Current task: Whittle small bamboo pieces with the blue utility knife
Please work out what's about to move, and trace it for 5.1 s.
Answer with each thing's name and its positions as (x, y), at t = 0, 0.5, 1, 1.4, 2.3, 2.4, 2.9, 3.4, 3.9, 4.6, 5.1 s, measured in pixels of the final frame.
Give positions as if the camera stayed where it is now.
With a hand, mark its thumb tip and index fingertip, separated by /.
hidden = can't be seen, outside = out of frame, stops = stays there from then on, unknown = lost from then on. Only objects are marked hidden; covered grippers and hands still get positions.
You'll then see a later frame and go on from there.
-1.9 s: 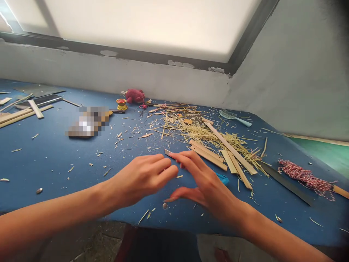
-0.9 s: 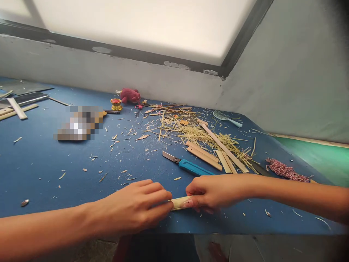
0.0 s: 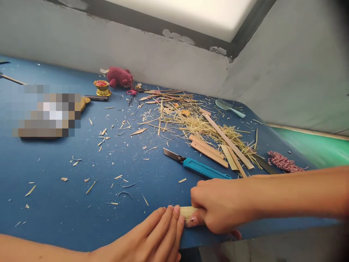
short flat bamboo piece: (185, 213) (185, 212) (186, 207) (167, 155) (163, 151) (163, 151) (158, 156) stops
blue utility knife: (197, 167) (197, 167) (197, 167) (197, 167) (198, 153) (195, 155) (177, 161) stops
left hand: (175, 254)/(188, 228) (174, 252)/(183, 225) (182, 256)/(188, 229) (177, 159)/(185, 160) (151, 162)/(162, 148) (151, 160)/(161, 148) (157, 170)/(154, 162) (150, 168)/(159, 157) stops
right hand: (203, 228)/(226, 239) (204, 228)/(211, 231) (193, 206)/(206, 215) (186, 188)/(168, 161) (210, 168)/(200, 147) (210, 163)/(197, 145) (188, 175)/(178, 152) (186, 175)/(177, 155) (185, 176)/(176, 155) (186, 175)/(176, 155) (188, 178)/(180, 157)

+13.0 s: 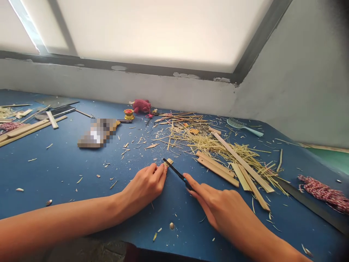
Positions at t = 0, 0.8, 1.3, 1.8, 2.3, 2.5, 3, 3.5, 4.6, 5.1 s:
short flat bamboo piece: (166, 164) (166, 164) (165, 165) (165, 164) (166, 163) (166, 163) (166, 162) (167, 162) (167, 166) (164, 173)
blue utility knife: (186, 181) (194, 186) (196, 191) (187, 182) (189, 185) (190, 184) (190, 183) (183, 176) (175, 171) (202, 147)
left hand: (158, 175)/(166, 167) (158, 176)/(166, 167) (159, 175)/(166, 166) (159, 176)/(166, 166) (159, 175)/(167, 165) (159, 175)/(167, 166) (159, 175)/(166, 166) (160, 177)/(167, 168) (161, 178)/(166, 171) (165, 178)/(167, 168)
right hand: (198, 193)/(185, 175) (207, 197)/(192, 178) (208, 206)/(197, 183) (197, 195)/(188, 175) (202, 199)/(192, 180) (202, 198)/(192, 179) (203, 198)/(192, 179) (193, 188)/(182, 170) (185, 181)/(176, 166) (205, 153)/(197, 140)

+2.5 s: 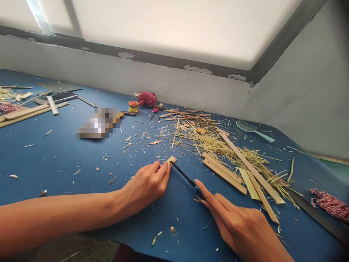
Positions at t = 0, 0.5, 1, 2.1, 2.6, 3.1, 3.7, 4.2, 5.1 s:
short flat bamboo piece: (170, 162) (170, 161) (170, 161) (171, 165) (167, 172) (166, 147) (181, 171) (172, 186) (168, 192)
blue utility knife: (197, 188) (197, 188) (189, 179) (181, 173) (216, 149) (210, 149) (209, 168) (208, 193) (208, 193)
left hand: (162, 174)/(170, 165) (161, 174)/(169, 165) (163, 176)/(170, 167) (164, 177)/(169, 170) (168, 178)/(170, 167) (173, 152)/(167, 151) (183, 174)/(180, 164) (187, 170)/(173, 173) (187, 180)/(169, 183)
right hand: (208, 204)/(198, 182) (208, 203)/(197, 182) (198, 191)/(187, 171) (190, 183)/(180, 166) (217, 156)/(208, 140) (205, 143)/(198, 135) (190, 172)/(189, 185) (173, 185)/(173, 196) (167, 201)/(170, 211)

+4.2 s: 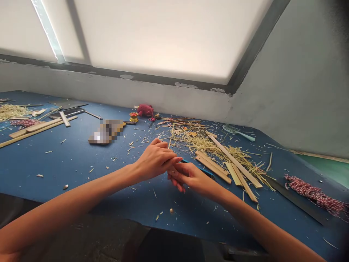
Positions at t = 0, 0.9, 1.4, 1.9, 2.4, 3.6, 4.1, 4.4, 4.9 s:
short flat bamboo piece: (170, 173) (167, 178) (167, 179) (165, 178) (182, 154) (181, 190) (186, 239) (187, 256) (196, 214)
left hand: (180, 160)/(170, 165) (181, 168)/(168, 173) (183, 165)/(166, 172) (181, 164)/(167, 173) (178, 150)/(178, 161) (184, 190)/(173, 202) (181, 246)/(176, 261) outside (177, 210)/(175, 213)
right hand: (170, 170)/(171, 181) (166, 182)/(169, 192) (165, 181)/(165, 188) (165, 184)/(163, 189) (175, 162)/(170, 169) (182, 196)/(192, 206) unknown

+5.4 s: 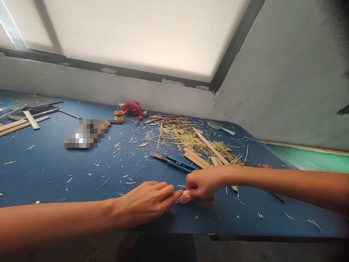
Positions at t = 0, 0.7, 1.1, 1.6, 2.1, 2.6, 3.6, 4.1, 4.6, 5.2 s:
short flat bamboo piece: (182, 196) (182, 194) (181, 195) (163, 152) (152, 141) (156, 144) (156, 143) (155, 144) (154, 143) (159, 145)
blue utility knife: (176, 163) (176, 163) (176, 163) (175, 162) (174, 160) (182, 151) (173, 151) stops
left hand: (172, 211)/(177, 200) (175, 213)/(176, 206) (171, 209)/(181, 199) (170, 148)/(176, 152) (156, 143)/(158, 150) (159, 146)/(163, 152) (158, 145)/(162, 153) (157, 145)/(161, 154) (155, 145)/(157, 154) (158, 148)/(158, 157)
right hand: (189, 200)/(205, 204) (193, 199)/(197, 202) (189, 196)/(198, 204) (169, 162)/(159, 154) (172, 164)/(177, 162) (180, 152)/(177, 143) (180, 160)/(172, 147) stops

